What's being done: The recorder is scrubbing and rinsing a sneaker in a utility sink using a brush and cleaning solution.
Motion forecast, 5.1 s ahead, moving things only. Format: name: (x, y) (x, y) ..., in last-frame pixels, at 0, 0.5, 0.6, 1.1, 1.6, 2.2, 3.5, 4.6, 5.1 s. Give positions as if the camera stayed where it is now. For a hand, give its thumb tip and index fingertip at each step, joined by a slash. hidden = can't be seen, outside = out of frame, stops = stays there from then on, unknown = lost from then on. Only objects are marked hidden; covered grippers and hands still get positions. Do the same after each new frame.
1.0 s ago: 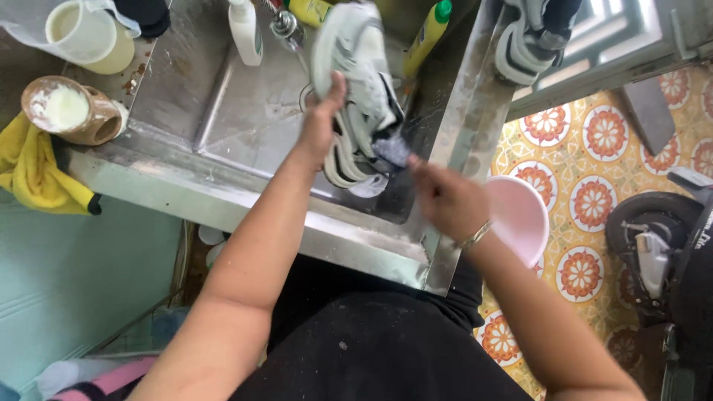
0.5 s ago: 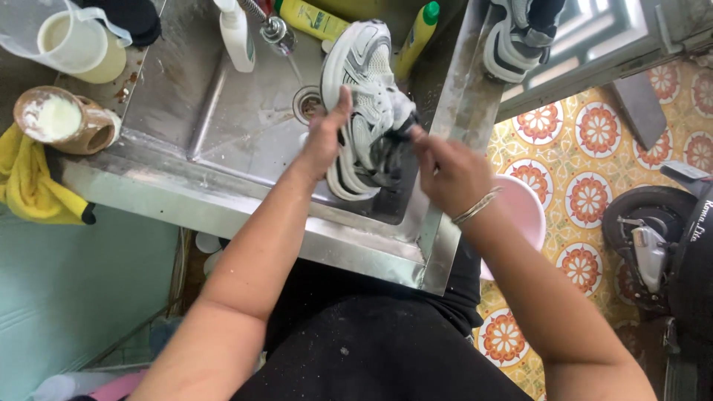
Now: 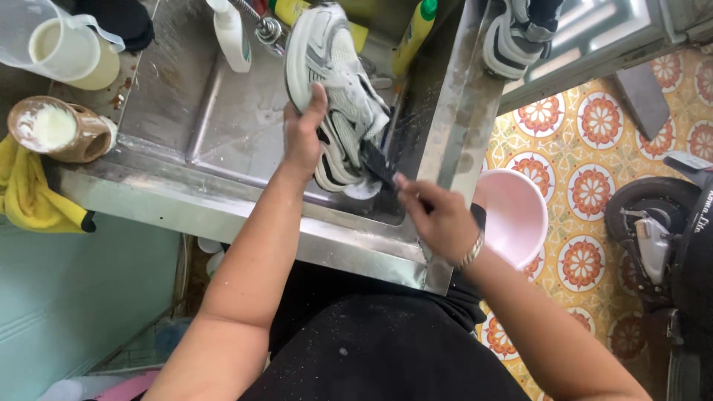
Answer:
white and grey sneaker: (336, 98) (347, 95) (346, 94) (352, 104) (348, 103) (348, 107) (365, 114) (338, 98) (344, 106)
black scrub brush: (384, 170) (387, 145) (384, 149) (382, 150) (376, 153) (393, 156) (408, 129) (384, 162) (380, 187)
left hand: (322, 91)/(337, 87) (333, 91)/(342, 84) (322, 83)/(336, 74) (318, 81)/(357, 82) (317, 81)/(355, 87) (323, 87)/(355, 86) (333, 89)/(362, 96) (309, 74)/(344, 77) (331, 92)/(340, 87)
right hand: (403, 193)/(405, 190) (393, 138)/(396, 147) (394, 158)/(396, 163) (389, 156)/(392, 155) (388, 167)/(388, 159) (410, 167)/(410, 161) (420, 153)/(419, 154) (396, 175)/(398, 172) (396, 201)/(393, 197)

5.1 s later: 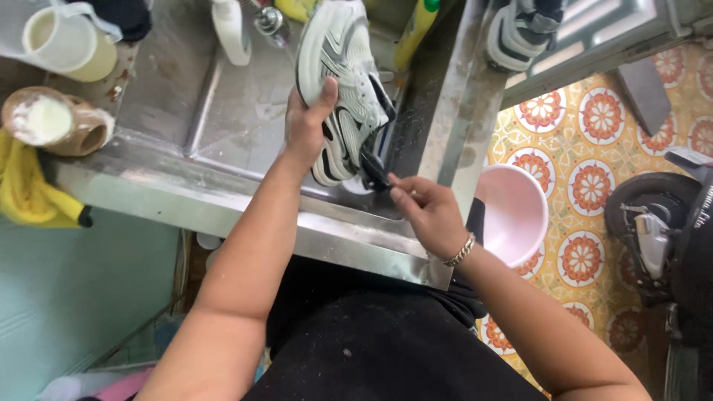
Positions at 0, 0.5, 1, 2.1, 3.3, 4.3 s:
black scrub brush: (380, 176) (384, 141) (387, 144) (377, 170) (380, 152) (377, 172)
right hand: (395, 191)/(393, 187) (391, 149)/(384, 146) (394, 165)/(392, 155) (391, 186)/(385, 181) (389, 167)/(382, 162) (391, 187)/(385, 182)

